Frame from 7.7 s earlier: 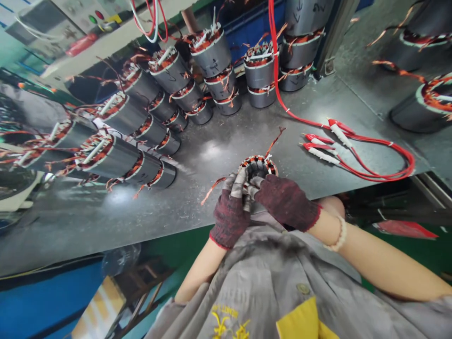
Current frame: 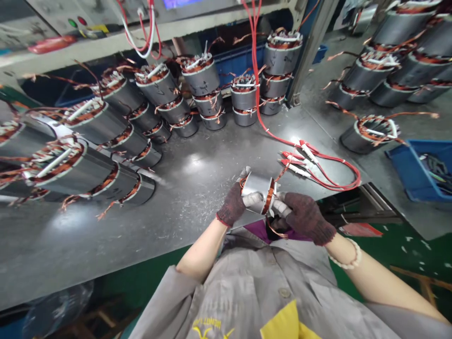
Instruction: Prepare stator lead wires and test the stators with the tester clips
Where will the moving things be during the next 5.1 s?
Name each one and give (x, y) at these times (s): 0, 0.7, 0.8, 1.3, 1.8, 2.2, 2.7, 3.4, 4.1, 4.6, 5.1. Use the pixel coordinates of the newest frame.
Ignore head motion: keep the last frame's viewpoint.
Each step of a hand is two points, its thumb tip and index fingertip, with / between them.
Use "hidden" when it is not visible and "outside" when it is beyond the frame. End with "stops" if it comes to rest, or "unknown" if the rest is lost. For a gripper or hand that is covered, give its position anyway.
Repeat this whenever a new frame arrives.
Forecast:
gray stator with copper windings: (258, 193) (244, 190) (245, 190) (245, 187) (253, 186) (262, 190) (263, 191) (264, 193) (261, 190) stops
left hand: (262, 198)/(252, 170) (229, 188)/(238, 175) (231, 188)/(238, 173) (230, 182)/(239, 174) (244, 183)/(242, 170) (267, 191)/(251, 168) (268, 202)/(251, 170) (267, 206)/(249, 168) (263, 199)/(251, 169) (259, 196)/(249, 168) (259, 201)/(248, 170)
right hand: (278, 203)/(272, 198) (256, 203)/(251, 201) (253, 204)/(249, 202) (252, 185)/(248, 191) (269, 178)/(265, 177) (304, 183)/(301, 186) (283, 196)/(279, 193) (287, 199)/(281, 194) (290, 202)/(282, 195) (275, 198)/(266, 198) (275, 204)/(274, 198)

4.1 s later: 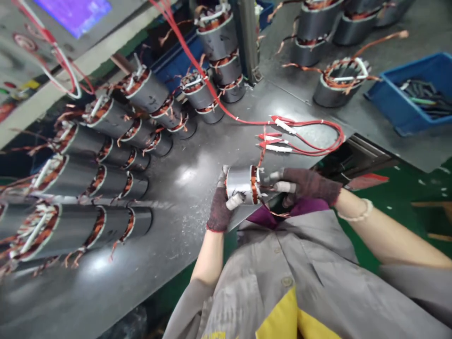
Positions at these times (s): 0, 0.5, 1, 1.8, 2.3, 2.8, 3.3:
gray stator with copper windings: (243, 185) (242, 181) (243, 185) (244, 187) (247, 187) (256, 178) (235, 185)
left hand: (243, 195)/(227, 166) (240, 192)/(226, 166) (242, 197)/(226, 168) (244, 198)/(229, 167) (246, 204)/(233, 170) (261, 192)/(235, 169) (229, 190)/(229, 173)
right hand: (274, 186)/(267, 181) (260, 187)/(252, 190) (262, 192)/(260, 187) (276, 195)/(267, 192) (287, 196)/(273, 195) (274, 179)/(277, 184) (257, 181)/(251, 178)

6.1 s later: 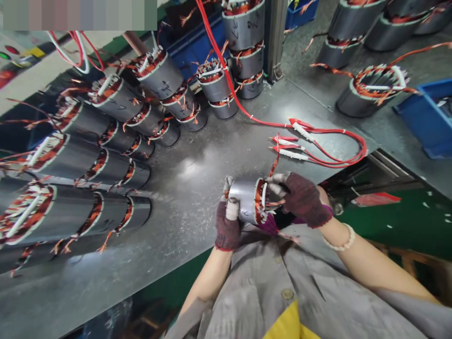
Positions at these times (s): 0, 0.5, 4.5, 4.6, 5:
gray stator with copper windings: (249, 201) (257, 205) (252, 169) (252, 173) (255, 177)
yellow-handled pick tool: hidden hidden (313, 165) (310, 177) (291, 189)
right hand: (273, 185)/(269, 181) (284, 193)/(281, 192) (313, 172)/(322, 144) (314, 184)/(314, 164) (295, 198)/(282, 181)

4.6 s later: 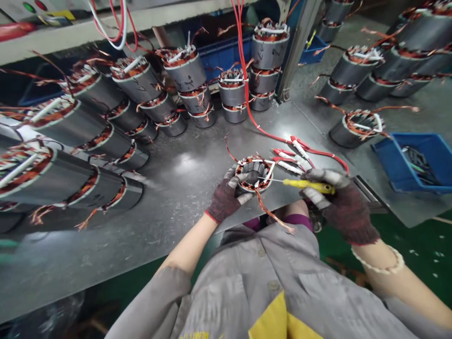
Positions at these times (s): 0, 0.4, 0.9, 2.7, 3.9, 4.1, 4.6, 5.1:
yellow-handled pick tool: (305, 185) (287, 194) (279, 188) (290, 197) (275, 196) (273, 196) (281, 198) (268, 194)
left hand: (251, 194)/(246, 177) (242, 171)/(241, 162) (241, 164)/(241, 163) (249, 189)/(251, 187) (248, 189)/(249, 188) (248, 191)/(249, 188) (262, 186)/(268, 168) (253, 180)/(253, 161)
right hand: (307, 191)/(310, 174) (289, 202)/(280, 186) (281, 197)/(271, 182) (297, 206)/(288, 199) (281, 215)/(270, 207) (282, 216)/(273, 207) (295, 217)/(281, 204) (282, 211)/(271, 201)

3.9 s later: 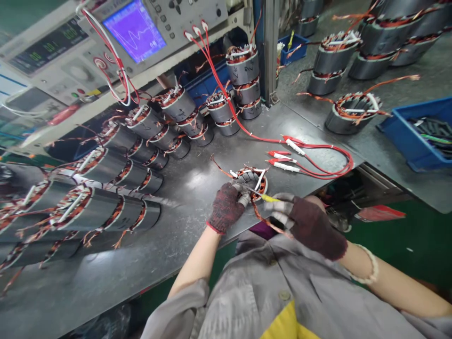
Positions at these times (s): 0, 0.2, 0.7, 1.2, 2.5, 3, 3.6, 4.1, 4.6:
gray stator with copper windings: (251, 185) (250, 185) (250, 185) (249, 182) (249, 192) (248, 194) stops
yellow-handled pick tool: (269, 199) (268, 199) (275, 200) (266, 197) (264, 173) (242, 169) stops
left hand: (244, 196)/(246, 195) (245, 197)/(246, 194) (256, 191)/(259, 172) (247, 186)/(245, 168) (258, 204)/(256, 198) (258, 201)/(263, 190) (256, 200)/(254, 201) (250, 195)/(247, 194) (250, 193)/(248, 196)
right hand: (276, 217)/(264, 210) (278, 218)/(269, 210) (291, 217)/(276, 205) (279, 212)/(269, 204) (273, 184)/(271, 179) (263, 201)/(266, 208) (267, 200)/(259, 182) (254, 205)/(250, 188) (260, 191)/(257, 178)

